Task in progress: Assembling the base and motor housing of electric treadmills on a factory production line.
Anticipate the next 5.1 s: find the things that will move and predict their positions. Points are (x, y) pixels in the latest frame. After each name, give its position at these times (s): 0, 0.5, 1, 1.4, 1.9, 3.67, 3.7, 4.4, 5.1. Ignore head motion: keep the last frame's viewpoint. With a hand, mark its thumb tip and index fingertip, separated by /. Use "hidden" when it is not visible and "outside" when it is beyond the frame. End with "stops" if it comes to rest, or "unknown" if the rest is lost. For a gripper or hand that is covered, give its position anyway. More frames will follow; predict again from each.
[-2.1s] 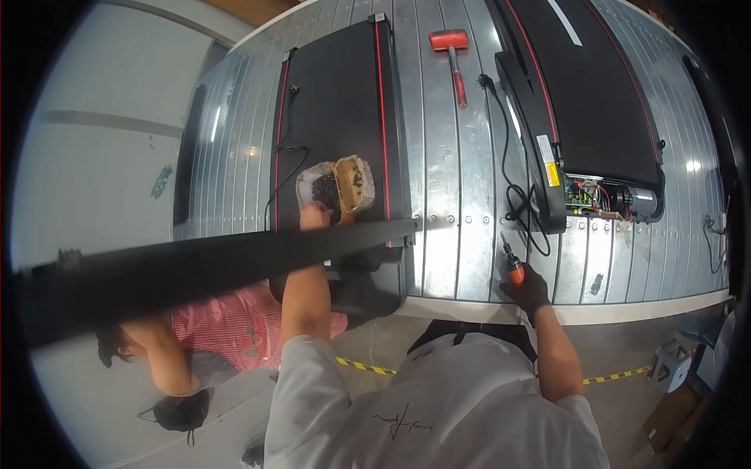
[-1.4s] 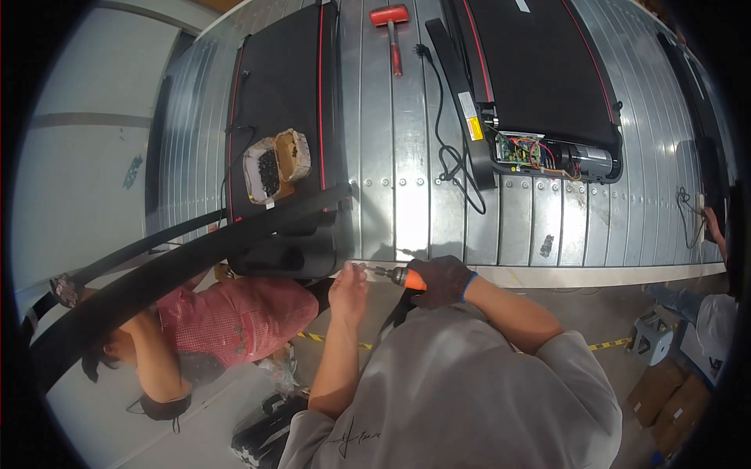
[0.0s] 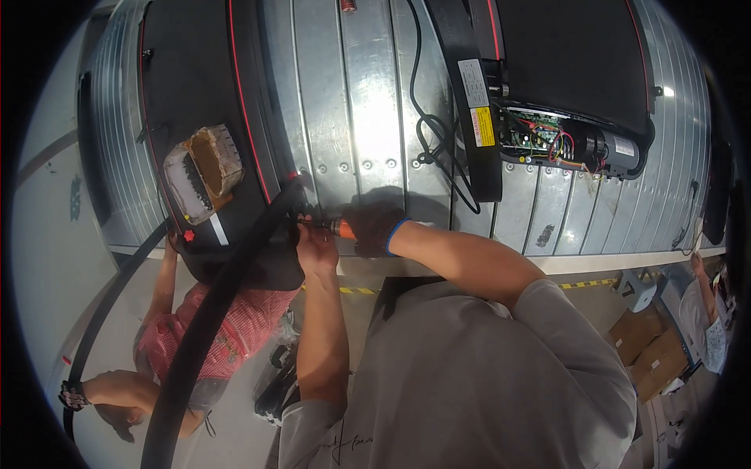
orange electric screwdriver: (346, 229) (347, 220) (341, 220) (404, 226) (549, 270) (725, 181) stops
cardboard box of black screws: (203, 174) (203, 174) (203, 174) (203, 174) (279, 206) hidden hidden hidden hidden
black treadmill base with red stripes: (569, 59) (569, 59) (569, 59) (569, 59) (569, 59) outside outside hidden hidden
left hand: (296, 223)/(300, 215) (260, 221)/(261, 218) (267, 210)/(265, 211) (417, 144)/(406, 134) (369, 201)/(359, 191) (505, 164)/(507, 156) (507, 159)/(508, 150) (630, 235)/(625, 223) (612, 224)/(609, 215)
right hand: (363, 241)/(354, 219) (368, 229)/(359, 214) (360, 223)/(348, 209) (396, 235)/(378, 206) (519, 263)/(523, 236) (609, 25)/(602, 27) (621, 31)/(609, 29) unknown

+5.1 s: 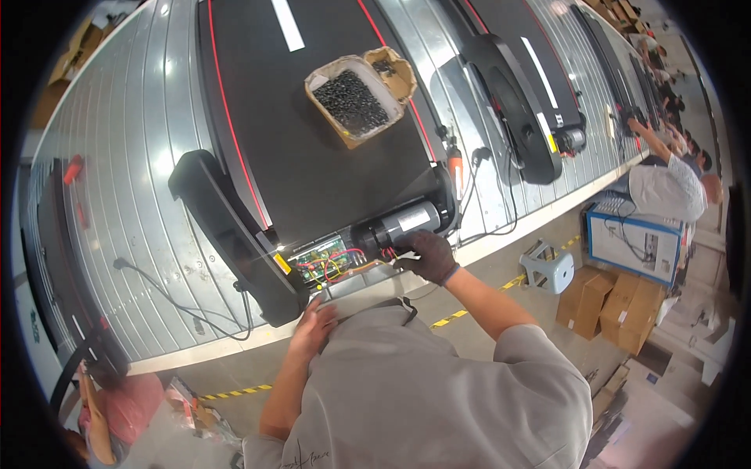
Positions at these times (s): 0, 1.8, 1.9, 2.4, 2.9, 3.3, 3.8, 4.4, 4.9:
orange electric screwdriver: (455, 168) (455, 168) (455, 168) (455, 168) (455, 168) (455, 168) (445, 176) (527, 239) (504, 237)
black treadmill base with red stripes: (323, 117) (323, 117) (323, 117) (323, 117) (323, 117) (323, 117) (323, 117) (354, 103) (336, 111)
black plastic motor cover: (235, 238) (394, 287) (399, 285) (391, 272) (375, 249) (366, 252) (346, 244) (433, 224) (433, 224)
left hand: (312, 311)/(324, 300) (268, 323)/(262, 303) (297, 337)/(269, 312) (298, 319)/(269, 307) (265, 272)/(248, 280) (269, 248)/(253, 264) (253, 232)/(250, 249) (350, 232)/(321, 238) (401, 113)/(397, 112)
right hand: (397, 266)/(398, 246) (501, 239)/(480, 236) (511, 242)/(490, 240) (512, 219)/(493, 223) (447, 192)/(457, 181) (429, 175)/(449, 156) (443, 207)/(451, 173) (512, 252)/(511, 242) (491, 251)/(490, 240)

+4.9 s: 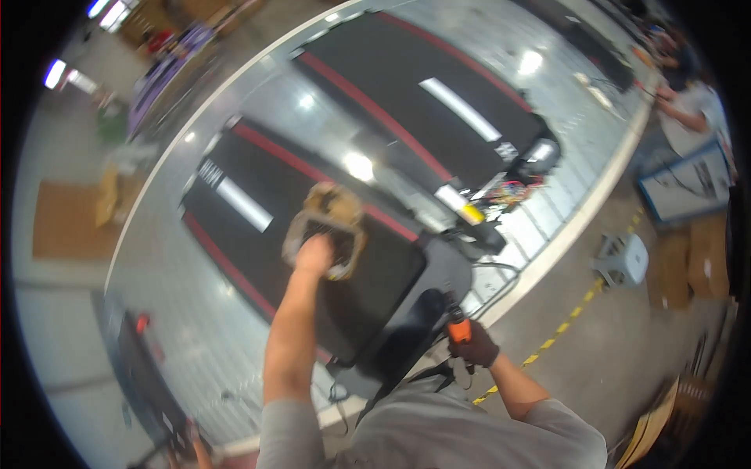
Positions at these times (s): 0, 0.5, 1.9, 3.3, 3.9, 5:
orange electric screwdriver: (460, 329) (452, 337) (306, 406) (308, 384) (323, 416) (396, 433)
left hand: (329, 248)/(329, 248) (314, 253)/(312, 248) (305, 373)/(312, 373) (361, 379)/(359, 362) (317, 269)/(317, 260) (353, 393)/(359, 396)
right hand: (449, 347)/(450, 333) (441, 354)/(445, 339) (293, 410)/(304, 400) (293, 398)/(303, 391) (308, 417)/(321, 410) (389, 443)/(397, 423)

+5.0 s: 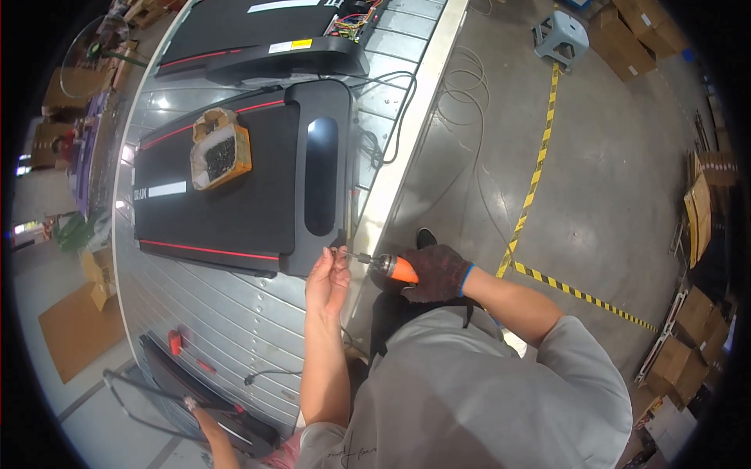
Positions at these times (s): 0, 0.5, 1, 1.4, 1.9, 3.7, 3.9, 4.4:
orange electric screwdriver: (401, 270) (422, 270) (399, 251) (398, 246) (399, 247) (409, 190) (420, 184) (408, 173)
small black screw: (334, 251) (356, 257) (353, 236) (356, 239) hidden hidden hidden hidden
small black screw: hidden hidden hidden hidden hidden (334, 175) (342, 171) (359, 155)
left hand: (323, 249)/(334, 249) (349, 254)/(354, 255) (345, 241)/(349, 234) (349, 244)/(358, 241) (335, 215)/(309, 198) (329, 177)/(337, 173) (338, 173)/(345, 170) (357, 162)/(360, 160)
right hand: (405, 292)/(400, 260) (429, 292)/(423, 267) (410, 270)/(407, 250) (410, 263)/(405, 244) (409, 258)/(405, 242) (416, 215)/(414, 190) (428, 209)/(424, 185) (416, 191)/(416, 178)

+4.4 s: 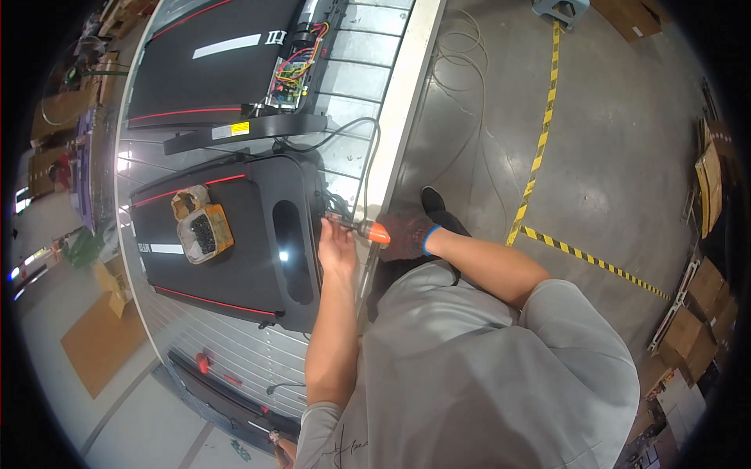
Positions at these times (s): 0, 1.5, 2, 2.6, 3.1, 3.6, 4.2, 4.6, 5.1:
orange electric screwdriver: (377, 232) (367, 206) (390, 198) (383, 182) (329, 190) (282, 220) (307, 202) (291, 208) (284, 208)
small black screw: hidden hidden hidden hidden hidden (253, 241) (289, 237) (283, 237) (281, 239)
left hand: (327, 219)/(331, 212) (326, 230)/(296, 200) (337, 263)/(334, 253) (344, 303)/(349, 305) (222, 253)/(222, 254) (248, 247)/(251, 244) (283, 238)/(288, 236) (287, 244)/(287, 237) (290, 247)/(289, 241)
right hand: (384, 254)/(385, 233) (380, 219)/(375, 208) (395, 221)/(398, 196) (394, 198)/(402, 176) (344, 207)/(353, 179) (309, 231)/(300, 207) (331, 211)/(322, 200) (312, 202)/(299, 202) (301, 199)/(294, 203)

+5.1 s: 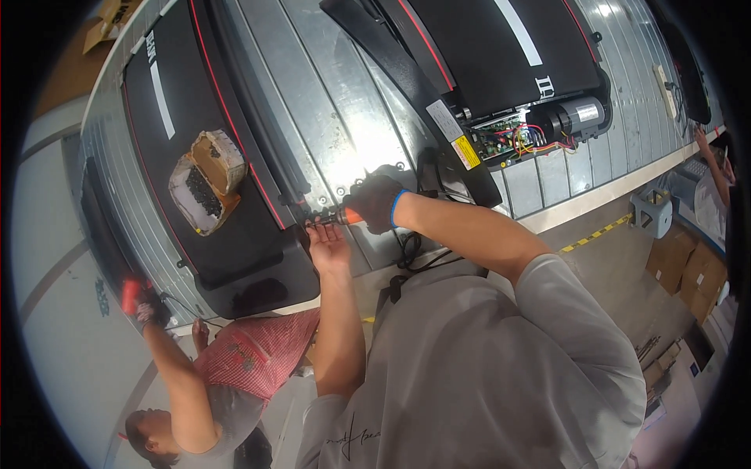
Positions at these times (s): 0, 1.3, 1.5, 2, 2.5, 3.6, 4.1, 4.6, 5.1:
orange electric screwdriver: (350, 215) (388, 234) (494, 247) (637, 245) (645, 195) (665, 111) stops
cardboard box of black screws: (208, 182) (209, 176) (231, 160) (321, 108) (491, 99) (585, 29) stops
black treadmill base with red stripes: (499, 47) (499, 47) (499, 47) (499, 47) (499, 47) (499, 47) outside outside outside
left hand: (304, 228)/(307, 220) (214, 227)/(225, 214) (257, 126)/(274, 114) (340, 89)/(357, 79) (423, 172)/(424, 170) (400, 258)/(385, 248) (451, 182)/(457, 175) (413, 195)/(423, 193) (436, 180)/(439, 174)
right hand: (371, 217)/(357, 207) (392, 245)/(374, 229) (477, 258)/(480, 229) (619, 245)/(645, 238) (629, 200)/(646, 185) (598, 111)/(586, 95) (579, 107)/(571, 105) (563, 143)/(563, 138) (652, 139)/(649, 131)

